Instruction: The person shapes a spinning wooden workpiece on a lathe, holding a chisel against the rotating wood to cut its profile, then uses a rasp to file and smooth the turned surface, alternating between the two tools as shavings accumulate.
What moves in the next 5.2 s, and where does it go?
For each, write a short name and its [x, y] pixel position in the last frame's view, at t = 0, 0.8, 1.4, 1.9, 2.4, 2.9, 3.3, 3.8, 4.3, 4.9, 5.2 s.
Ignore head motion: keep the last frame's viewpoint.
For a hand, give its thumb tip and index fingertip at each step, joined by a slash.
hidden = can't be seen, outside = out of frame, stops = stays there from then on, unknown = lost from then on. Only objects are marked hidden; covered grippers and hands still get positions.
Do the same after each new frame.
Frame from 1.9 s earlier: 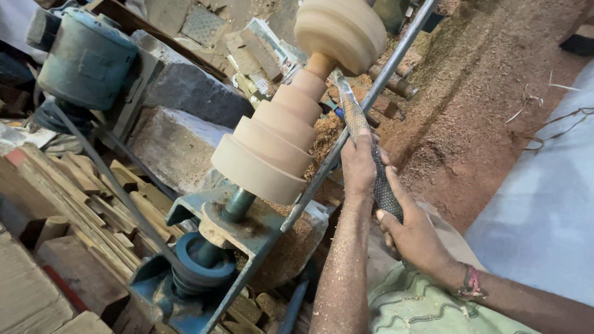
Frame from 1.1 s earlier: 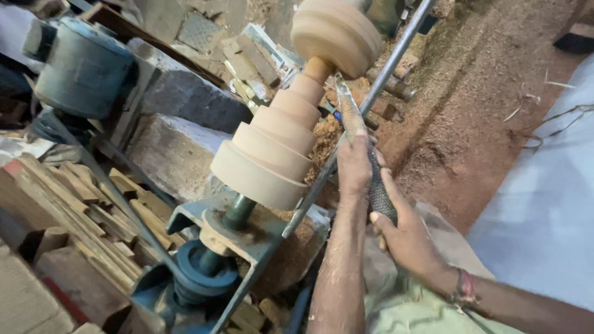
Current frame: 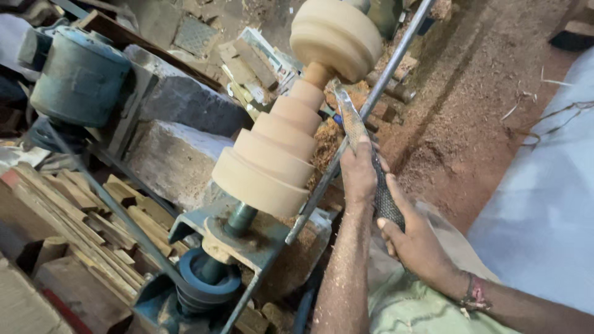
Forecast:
long tapered metal rasp: [373, 168] [369, 168] [372, 177] [394, 170] [396, 167] [398, 160] [400, 155] [401, 151] [400, 154] [402, 154] [407, 154]
left hand: [362, 138]/[375, 149] [361, 136]/[372, 146] [359, 131]/[373, 142] [375, 124]/[389, 135] [372, 118]/[387, 126] [384, 124]/[397, 133] [384, 122]/[397, 129] [386, 121]/[399, 130] [384, 122]/[397, 132] [385, 119]/[398, 127] [387, 116]/[401, 125]
right hand: [378, 225]/[391, 174] [373, 224]/[387, 174] [373, 217]/[384, 169] [401, 213]/[408, 161] [404, 203]/[407, 154] [413, 210]/[417, 162] [418, 206]/[421, 157] [421, 205]/[422, 156] [422, 207]/[420, 157] [422, 203]/[422, 153] [425, 201]/[424, 154]

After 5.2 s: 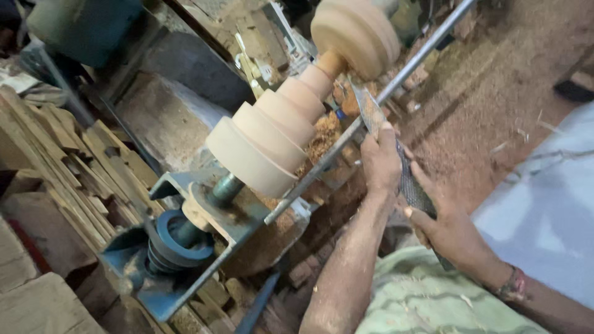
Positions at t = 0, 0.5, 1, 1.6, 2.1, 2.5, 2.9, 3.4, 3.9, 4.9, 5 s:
long tapered metal rasp: [400, 164] [439, 155] [472, 181] [481, 175] [451, 51] [423, 49] [432, 56] stops
wide flat chisel with blue collar and wooden handle: [334, 106] [334, 106] [334, 106] [334, 106] [334, 106] [334, 106] [334, 106] [334, 106] [363, 122] [404, 136] [402, 135]
left hand: [388, 124]/[399, 136] [415, 140]/[418, 155] [403, 211]/[408, 213] [375, 215]/[379, 219] [391, 216]/[392, 220] [386, 218]/[390, 223] [371, 193]/[373, 196] [373, 196]/[374, 198] [363, 210]/[367, 214] [384, 114]/[398, 120] [381, 112]/[395, 120]
right hand: [404, 213]/[414, 168] [447, 212]/[447, 168] [491, 232]/[490, 203] [515, 224]/[513, 198] [449, 94]/[445, 71] [412, 75]/[413, 63] [422, 80]/[425, 62] [360, 158]/[371, 155] [381, 150]/[376, 143] [433, 190]/[426, 141] [430, 188]/[424, 142]

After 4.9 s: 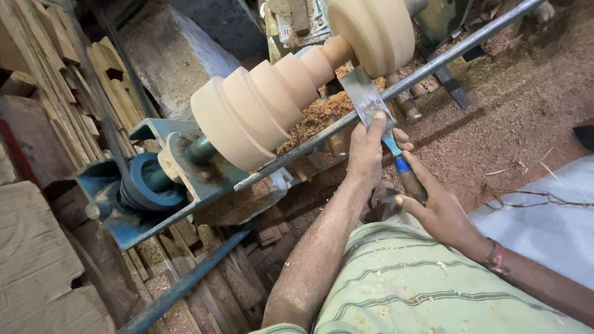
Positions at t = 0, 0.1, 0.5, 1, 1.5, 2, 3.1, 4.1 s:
left hand: [378, 114]/[391, 123] [376, 111]/[387, 123] [373, 106]/[388, 118] [373, 103]/[388, 116] [375, 102]/[390, 117] [373, 100]/[389, 114] [372, 120]/[383, 118] [375, 119]/[386, 117]

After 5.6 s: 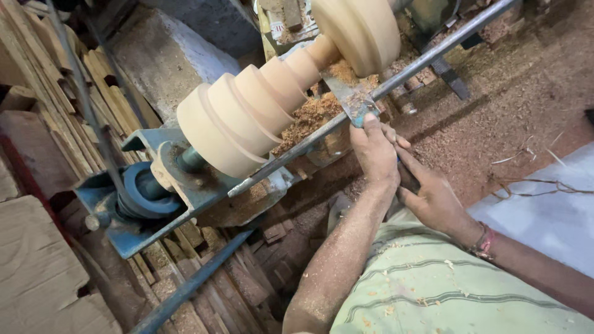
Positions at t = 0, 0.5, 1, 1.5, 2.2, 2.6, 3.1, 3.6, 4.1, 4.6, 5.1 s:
wide flat chisel with blue collar and wooden handle: [379, 137] [376, 137] [399, 161] [386, 148] [373, 142] [374, 137] [380, 133] [383, 131] [379, 132] stops
left hand: [368, 114]/[378, 117] [366, 118]/[376, 118] [389, 146]/[404, 157] [374, 126]/[387, 129] [365, 118]/[380, 126] [370, 114]/[384, 124] [375, 113]/[388, 120] [380, 110]/[394, 118] [376, 113]/[388, 122] stops
right hand: [400, 193]/[399, 145] [390, 192]/[395, 147] [417, 214]/[417, 170] [402, 204]/[406, 157] [383, 193]/[386, 150] [387, 190]/[391, 148] [397, 188]/[400, 147] [401, 183]/[404, 141] [398, 188]/[399, 146] [393, 190]/[393, 152] [397, 189]/[399, 148]

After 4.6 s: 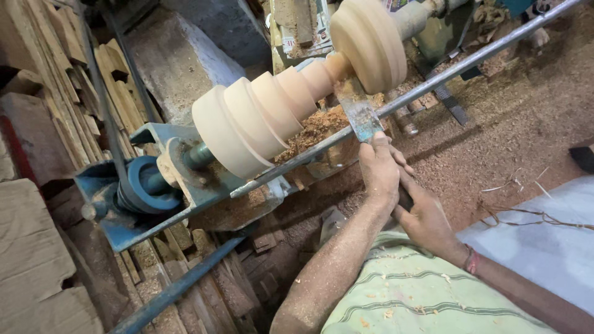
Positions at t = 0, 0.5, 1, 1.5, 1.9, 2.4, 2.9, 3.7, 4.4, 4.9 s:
wide flat chisel with blue collar and wooden handle: [380, 152] [382, 153] [378, 154] [404, 201] [390, 171] [373, 159] [372, 159] [385, 152] [382, 156] [379, 153]
left hand: [377, 133]/[388, 142] [380, 134]/[391, 143] [376, 135]/[387, 144] [393, 185]/[410, 190] [380, 151]/[393, 154] [365, 137]/[380, 145] [364, 139]/[380, 148] [380, 130]/[395, 140] [378, 133]/[393, 144] [376, 131]/[389, 140]
right hand: [391, 207]/[393, 170] [395, 206]/[399, 166] [388, 207]/[393, 167] [426, 248]/[422, 209] [406, 227]/[409, 182] [388, 213]/[388, 165] [385, 213]/[385, 167] [401, 207]/[402, 166] [392, 211]/[396, 172] [391, 206]/[397, 165]

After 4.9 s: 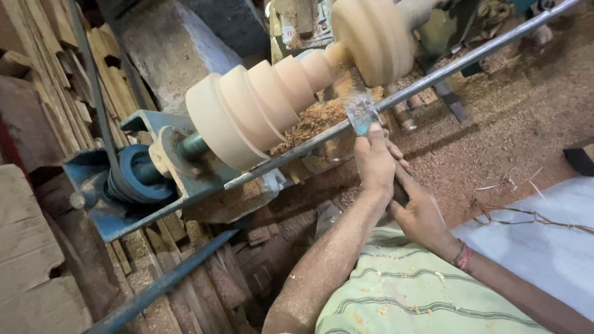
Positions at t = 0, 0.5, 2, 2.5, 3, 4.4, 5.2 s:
wide flat chisel with blue collar and wooden handle: [376, 148] [381, 146] [393, 182] [385, 172] [371, 157] [377, 147] [384, 150]
left hand: [374, 124]/[387, 134] [378, 122]/[393, 132] [377, 170]/[395, 171] [373, 155]/[389, 159] [361, 136]/[376, 144] [370, 127]/[381, 134] [385, 134]/[396, 145]
right hand: [386, 201]/[393, 160] [397, 199]/[401, 157] [416, 232]/[414, 188] [403, 224]/[404, 181] [385, 216]/[387, 171] [389, 205]/[394, 157] [394, 203]/[399, 159]

